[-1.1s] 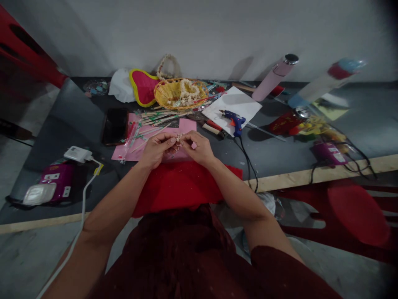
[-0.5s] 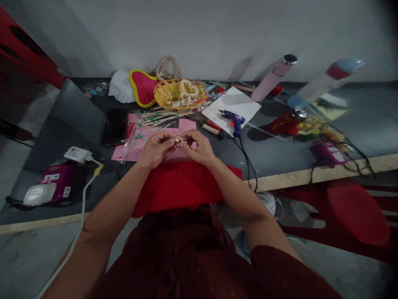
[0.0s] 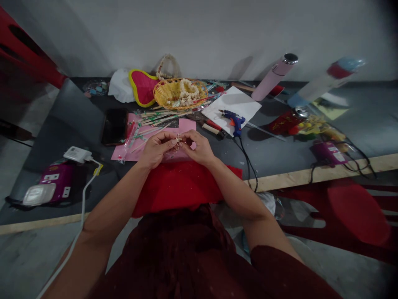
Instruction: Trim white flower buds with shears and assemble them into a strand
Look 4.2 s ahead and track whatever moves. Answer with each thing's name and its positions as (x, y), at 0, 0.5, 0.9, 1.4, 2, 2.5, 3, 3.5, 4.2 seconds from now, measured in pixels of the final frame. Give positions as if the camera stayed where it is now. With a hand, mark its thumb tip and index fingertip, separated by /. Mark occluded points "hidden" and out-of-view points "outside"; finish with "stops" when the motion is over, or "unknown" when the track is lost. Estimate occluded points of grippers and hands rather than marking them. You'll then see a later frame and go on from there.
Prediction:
blue hot glue gun: (235, 120) (235, 120) (235, 120) (235, 120) (236, 122) (224, 120) (198, 132) (196, 135) (201, 135)
small white flower bud strand: (178, 140) (177, 138) (174, 135) (168, 131) (167, 132) (169, 135) (167, 131) (166, 131) (183, 142)
left hand: (177, 142)/(177, 139) (176, 140)/(176, 136) (173, 136)/(173, 132) (168, 134)/(168, 129) (168, 136)/(165, 131) (167, 137)/(166, 133) (166, 133)/(166, 128) (165, 131)/(163, 133) (183, 143)/(180, 142)
right hand: (181, 143)/(179, 139) (186, 138)/(184, 136) (199, 127)/(198, 136) (238, 126)/(237, 123) (237, 125)/(239, 130) (219, 130)/(219, 126) (199, 143)/(196, 141) (196, 145)/(193, 143) (185, 146)/(190, 134)

